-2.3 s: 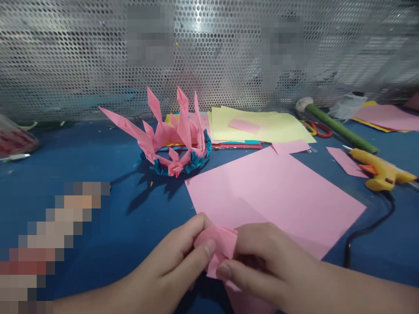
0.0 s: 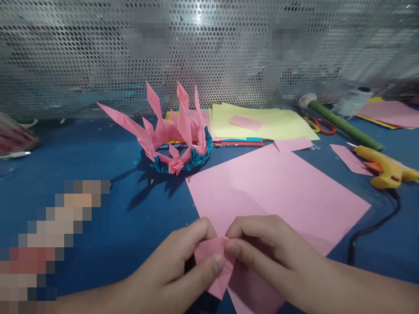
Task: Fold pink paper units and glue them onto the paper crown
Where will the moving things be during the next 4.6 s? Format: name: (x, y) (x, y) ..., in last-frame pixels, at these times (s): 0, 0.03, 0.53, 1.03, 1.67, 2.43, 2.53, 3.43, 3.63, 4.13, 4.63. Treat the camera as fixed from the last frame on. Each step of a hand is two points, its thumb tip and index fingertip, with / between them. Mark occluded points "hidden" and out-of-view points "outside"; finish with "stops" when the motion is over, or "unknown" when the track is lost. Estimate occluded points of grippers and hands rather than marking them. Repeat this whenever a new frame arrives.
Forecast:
small folded pink paper unit: (216, 260) (213, 258) (213, 252) (212, 260) (212, 251) (218, 256) (217, 258) (231, 256) (225, 252) (217, 248) (213, 249)
left hand: (231, 248)/(208, 266) (227, 243)/(209, 257) (219, 234)/(214, 254) (220, 231)/(223, 252) (224, 252)/(232, 231) (222, 261)/(235, 239) unknown
right hand: (223, 244)/(229, 265) (224, 242)/(229, 264) (225, 258)/(235, 251) (235, 261)/(232, 263) (224, 253)/(225, 260) (223, 258)/(217, 257) (222, 263)/(216, 258) (227, 263)/(226, 267) (225, 257)/(236, 261) (226, 253)/(222, 242) (225, 247)/(224, 250)

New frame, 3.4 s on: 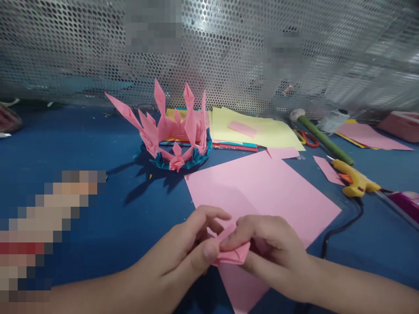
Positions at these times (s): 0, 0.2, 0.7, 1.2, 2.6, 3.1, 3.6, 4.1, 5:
small folded pink paper unit: (230, 246) (224, 243) (218, 239) (214, 239) (210, 244) (213, 239) (215, 252) (213, 238) (215, 252)
left hand: (224, 239)/(230, 228) (239, 275)/(233, 253) (229, 243)/(223, 274) (219, 229)/(215, 268) (219, 250)/(201, 272) (224, 238)/(211, 271) (226, 248)/(211, 280) (232, 245)/(238, 267) (212, 257)/(228, 280)
right hand: (226, 252)/(225, 255) (225, 246)/(233, 250) (225, 243)/(223, 233) (225, 238)/(224, 240) (221, 249)/(224, 227) (222, 255)/(219, 225) (220, 272)/(201, 221) (223, 254)/(211, 220) (224, 256)/(211, 235)

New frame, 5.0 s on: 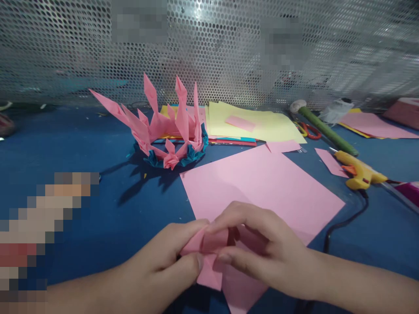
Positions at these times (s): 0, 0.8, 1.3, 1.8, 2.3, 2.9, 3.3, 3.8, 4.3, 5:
small folded pink paper unit: (208, 254) (205, 243) (205, 249) (204, 247) (207, 243) (204, 236) (207, 246) (211, 226) (207, 230) (209, 238)
left hand: (205, 259)/(221, 283) (211, 244)/(210, 230) (213, 235)/(211, 237) (211, 239)/(210, 234) (210, 237)/(208, 230) (212, 235)/(204, 225) (214, 245)/(209, 247) (210, 226)/(203, 223) (216, 231)/(211, 238) (214, 243)/(215, 249)
right hand: (217, 258)/(203, 236) (216, 240)/(214, 241) (216, 239)/(213, 228) (215, 238)/(210, 217) (209, 243)/(223, 250) (222, 221)/(207, 235) (225, 227)/(220, 248) (208, 245)/(220, 241) (219, 225)/(214, 225) (224, 235)/(211, 245)

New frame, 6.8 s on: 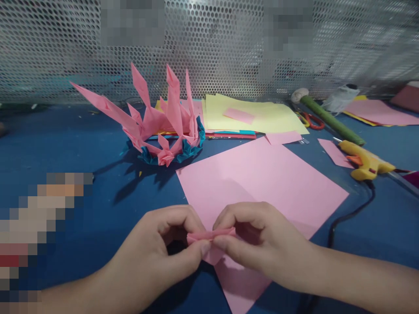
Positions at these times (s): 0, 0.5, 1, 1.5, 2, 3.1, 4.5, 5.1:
small folded pink paper unit: (211, 238) (208, 225) (210, 227) (208, 225) (210, 224) (214, 228) (209, 246) (207, 226)
left hand: (209, 240)/(198, 256) (211, 227)/(204, 240) (210, 234)/(206, 243) (211, 232)/(205, 246) (210, 234)/(204, 245) (213, 243)/(214, 245) (216, 250)/(197, 242) (217, 234)/(199, 237)
right hand: (215, 241)/(219, 251) (210, 235)/(234, 223) (216, 230)/(228, 228) (217, 227)/(231, 224) (213, 228)/(219, 225) (217, 222)/(215, 227) (216, 250)/(209, 250) (215, 236)/(208, 236)

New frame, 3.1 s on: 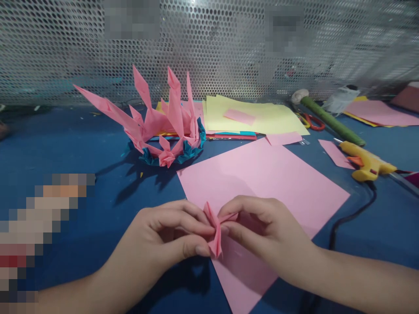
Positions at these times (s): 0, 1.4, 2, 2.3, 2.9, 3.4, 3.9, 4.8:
small folded pink paper unit: (215, 229) (210, 247) (208, 227) (206, 225) (207, 221) (205, 226) (211, 230) (209, 232)
left hand: (214, 244)/(215, 246) (217, 251)/(198, 243) (218, 235)/(200, 238) (214, 235)/(208, 224) (216, 237)/(205, 213) (215, 232)/(216, 244) (210, 221)/(224, 249) (213, 219)/(218, 245)
right hand: (218, 222)/(216, 228) (217, 251)/(210, 251) (216, 237)/(209, 237) (218, 237)/(208, 219) (218, 232)/(207, 202) (224, 226)/(225, 218) (230, 227)/(208, 224) (223, 226)/(207, 236)

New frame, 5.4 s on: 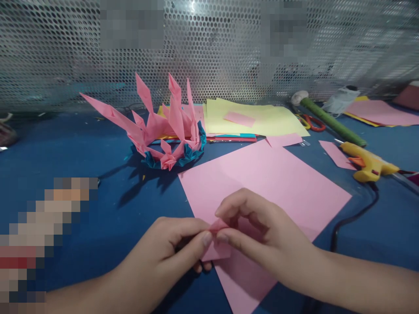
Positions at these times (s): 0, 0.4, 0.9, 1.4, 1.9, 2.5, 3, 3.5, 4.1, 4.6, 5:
small folded pink paper unit: (216, 240) (216, 246) (205, 231) (204, 224) (206, 228) (212, 223) (213, 223) (207, 234) (210, 239) (211, 246) (213, 238)
left hand: (214, 232)/(209, 271) (215, 237)/(212, 278) (215, 233)/(208, 247) (206, 215)/(193, 228) (206, 211)/(195, 228) (212, 223)/(194, 233) (231, 225)/(213, 224) (214, 248)/(201, 255) (218, 239)/(200, 261) (222, 255)/(208, 272) (220, 234)/(211, 271)
right hand: (223, 231)/(219, 221) (220, 236)/(221, 211) (229, 240)/(212, 212) (217, 246)/(210, 238) (220, 237)/(214, 244) (218, 236)/(228, 240) (223, 238)/(229, 239) (224, 244)/(215, 240) (229, 247)/(213, 234) (219, 276)/(208, 275) (221, 251)/(217, 256)

